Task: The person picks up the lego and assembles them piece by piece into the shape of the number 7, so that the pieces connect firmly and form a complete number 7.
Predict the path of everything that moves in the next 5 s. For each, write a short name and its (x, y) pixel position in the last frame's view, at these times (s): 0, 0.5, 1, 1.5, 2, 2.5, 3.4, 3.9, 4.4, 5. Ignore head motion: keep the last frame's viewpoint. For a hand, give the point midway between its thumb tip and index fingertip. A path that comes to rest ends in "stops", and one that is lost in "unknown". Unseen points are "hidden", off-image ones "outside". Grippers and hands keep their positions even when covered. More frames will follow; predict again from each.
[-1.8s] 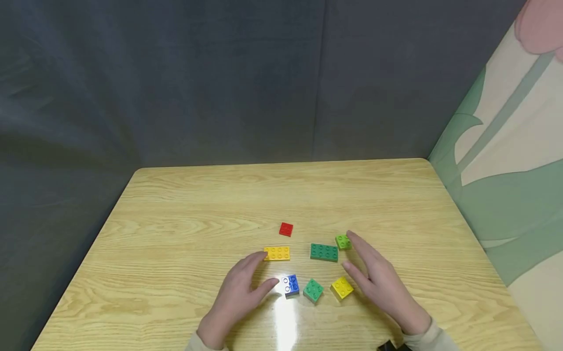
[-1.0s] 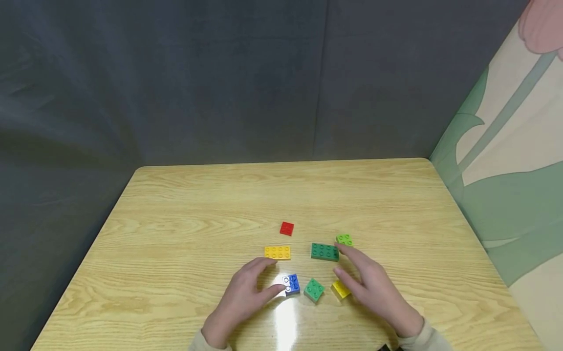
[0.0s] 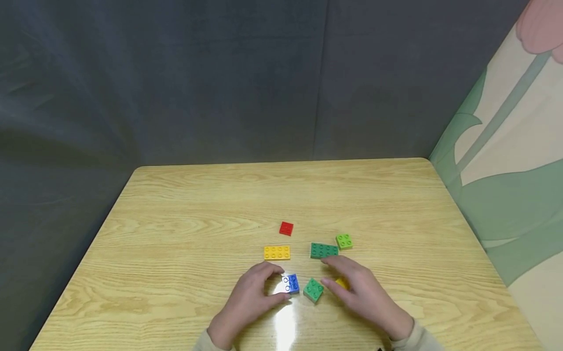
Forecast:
green square lego brick: (313, 291) (313, 291) (313, 291) (313, 291) (314, 290) (314, 288) (315, 283) (313, 280) (308, 277) (308, 274)
right hand: (328, 271) (323, 274) (320, 282) (319, 288) (319, 293) (320, 291) (321, 284) (319, 281) (314, 279) (314, 275)

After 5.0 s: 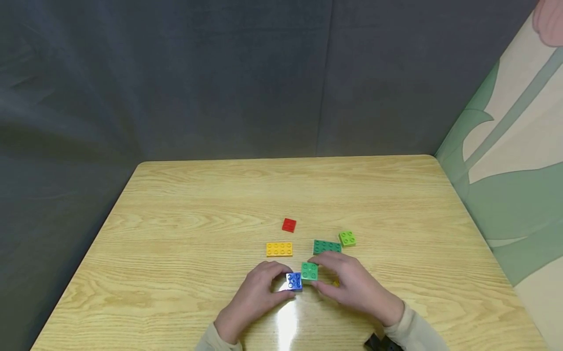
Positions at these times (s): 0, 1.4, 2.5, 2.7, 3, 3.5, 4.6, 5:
green square lego brick: (310, 272) (297, 274) stops
right hand: (316, 273) (301, 278) stops

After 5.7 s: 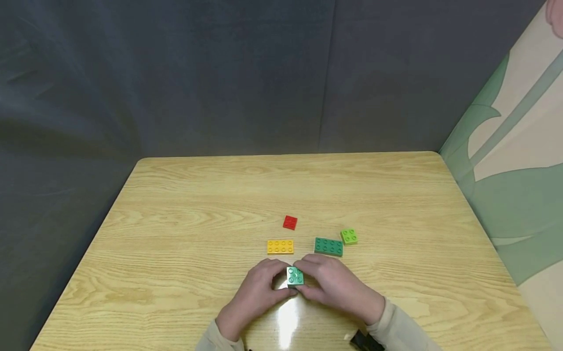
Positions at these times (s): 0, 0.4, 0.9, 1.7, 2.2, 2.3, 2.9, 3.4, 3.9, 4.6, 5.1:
right hand: (300, 279) (300, 279) (300, 278) (301, 278) (300, 280) (301, 279) (316, 275) (329, 274) (342, 276) (348, 278) (349, 279)

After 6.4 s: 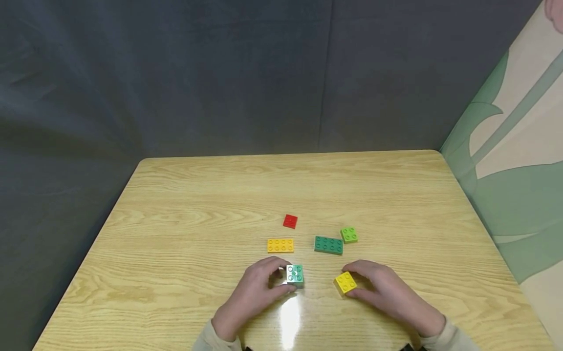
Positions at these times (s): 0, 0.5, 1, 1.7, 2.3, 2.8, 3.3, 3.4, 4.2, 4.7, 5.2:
yellow square lego brick: (346, 284) (343, 282) (338, 280) (330, 275) (325, 272) (321, 270) (318, 269) (317, 269) (310, 267) (304, 266) (301, 267)
right hand: (350, 282) (348, 281) (346, 278) (338, 272) (331, 271) (327, 269) (324, 268) (323, 268) (315, 267) (310, 266) (307, 267)

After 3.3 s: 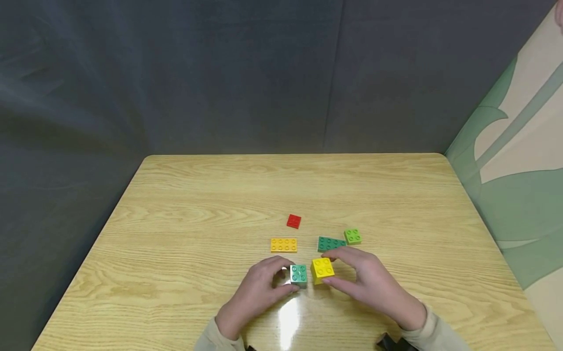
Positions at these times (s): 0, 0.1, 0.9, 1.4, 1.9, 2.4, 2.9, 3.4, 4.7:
yellow square lego brick: (322, 270) (321, 270) (314, 267) (308, 266) (305, 267) stops
right hand: (328, 269) (327, 268) (319, 267) (314, 267) (311, 267) (308, 268) (306, 268) (304, 270) (303, 272)

